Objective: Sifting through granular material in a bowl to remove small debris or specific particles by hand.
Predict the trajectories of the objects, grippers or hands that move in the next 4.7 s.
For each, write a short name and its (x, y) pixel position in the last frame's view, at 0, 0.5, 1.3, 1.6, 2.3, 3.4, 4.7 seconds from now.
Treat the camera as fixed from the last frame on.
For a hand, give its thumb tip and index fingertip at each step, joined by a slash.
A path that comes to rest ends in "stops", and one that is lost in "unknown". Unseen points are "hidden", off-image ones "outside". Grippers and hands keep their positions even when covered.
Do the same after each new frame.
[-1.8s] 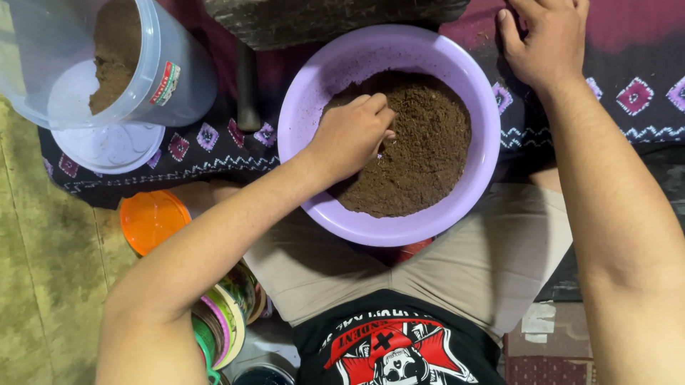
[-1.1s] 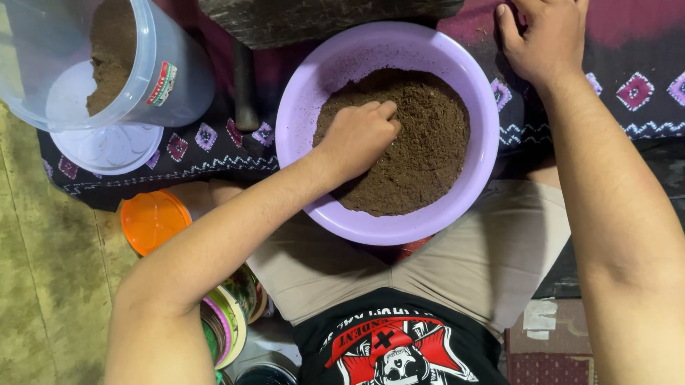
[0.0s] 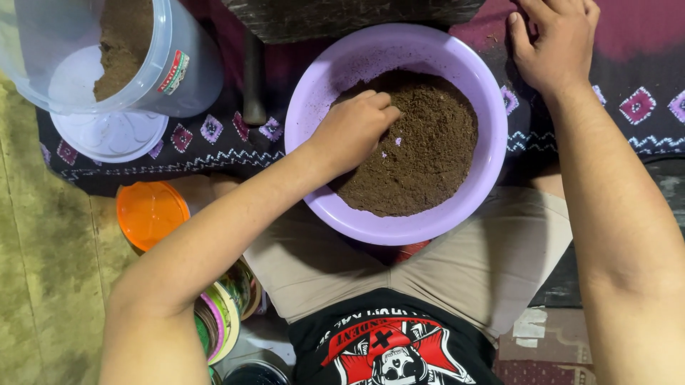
left hand: (374, 120)/(387, 121) (379, 118)/(381, 121) (380, 41)/(382, 51) unknown

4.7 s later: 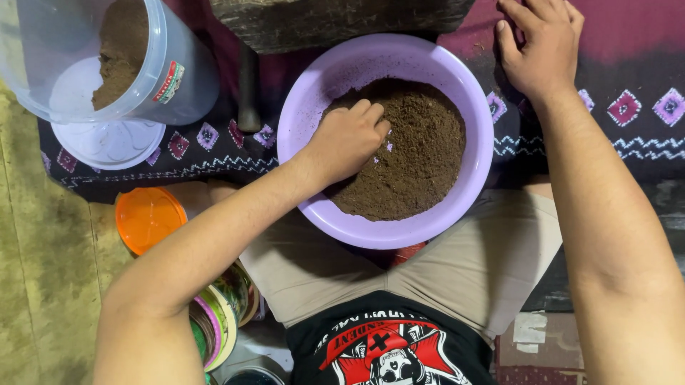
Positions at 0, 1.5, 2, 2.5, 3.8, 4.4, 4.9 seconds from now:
left hand: (365, 130)/(372, 127) (366, 132)/(366, 137) (373, 107)/(367, 107) (375, 100)/(357, 109) (388, 141)/(395, 119) (383, 135)/(365, 129) (368, 164)/(365, 157)
right hand: (502, 26)/(503, 1) (501, 26)/(500, 6) (503, 24)/(503, 5) (502, 24)/(503, 2) (502, 25)/(501, 4) (504, 21)/(508, 19) (506, 22)/(512, 27)

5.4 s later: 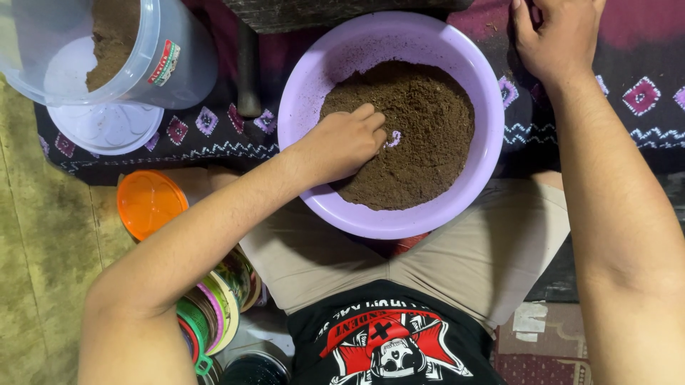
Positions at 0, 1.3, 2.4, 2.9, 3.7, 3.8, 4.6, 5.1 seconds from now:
purple plastic bowl of brown powder: (391, 125) (391, 125) (391, 125) (391, 125) (391, 125) (391, 125) (391, 125) (384, 160)
left hand: (366, 144)/(367, 139) outside/(361, 4) (406, 159)/(407, 117) (411, 139)/(413, 89) (389, 122)/(376, 123) (380, 115)/(363, 137) (312, 142)/(334, 138) (304, 186)/(282, 141)
right hand: (519, 3)/(527, 13) (516, 0)/outside outside outside outside outside (551, 2)/outside (486, 169)/(562, 110)

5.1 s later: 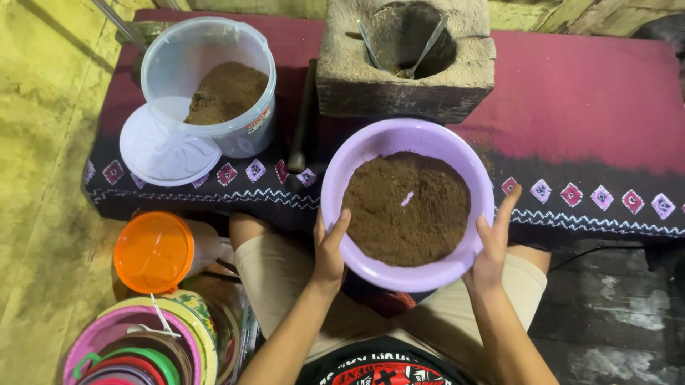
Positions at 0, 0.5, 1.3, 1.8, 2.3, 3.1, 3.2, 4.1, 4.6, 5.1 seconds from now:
purple plastic bowl of brown powder: (408, 205) (410, 232) (409, 246) (418, 238) (407, 230) (416, 251) (411, 243) (412, 245) (411, 247) (409, 255)
left hand: (351, 214)/(332, 186) (329, 257)/(333, 230) (336, 274)/(333, 248) (339, 291)/(332, 243) (341, 268)/(327, 228) (347, 280)/(345, 243) (343, 274)/(339, 244) (352, 265)/(331, 233) (351, 272)/(332, 234) (348, 283)/(330, 244)
right hand: (477, 214)/(515, 188) (490, 280)/(486, 234) (456, 303)/(466, 297) (497, 289)/(494, 254) (472, 277)/(472, 250) (481, 307)/(476, 289) (466, 298)/(467, 292) (478, 302)/(474, 297) (460, 294)/(467, 285) (469, 314)/(472, 284)

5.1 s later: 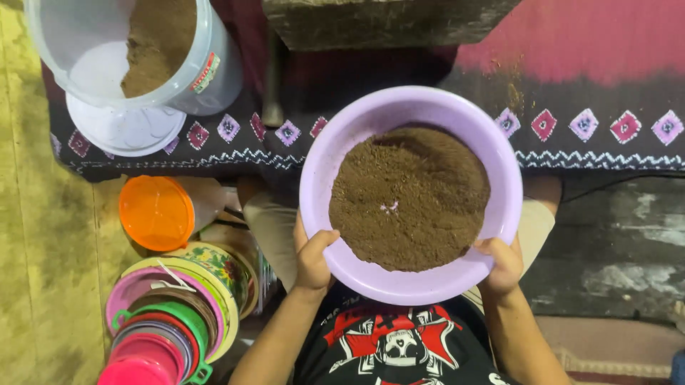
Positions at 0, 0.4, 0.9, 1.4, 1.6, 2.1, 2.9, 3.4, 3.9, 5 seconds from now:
purple plastic bowl of brown powder: (411, 195) (431, 192) (415, 183) (423, 189) (419, 185) (390, 166) (376, 139) (383, 146) (396, 157) (388, 154)
left hand: (337, 238)/(314, 190) (333, 264)/(333, 216) (348, 262)/(359, 233) (374, 262)/(374, 259) (369, 263)/(368, 249) (339, 243)/(329, 208) (319, 214)/(323, 192) (333, 229)/(323, 201) (348, 234)/(325, 187) (338, 235)/(318, 191)
right hand: (480, 255)/(486, 219) (519, 260)/(516, 218) (516, 207)/(528, 187) (415, 178)/(423, 178) (417, 175)/(431, 181) (438, 157)/(438, 151) outside (372, 172)/(374, 143) (382, 158)/(388, 148) (390, 152)/(391, 149)

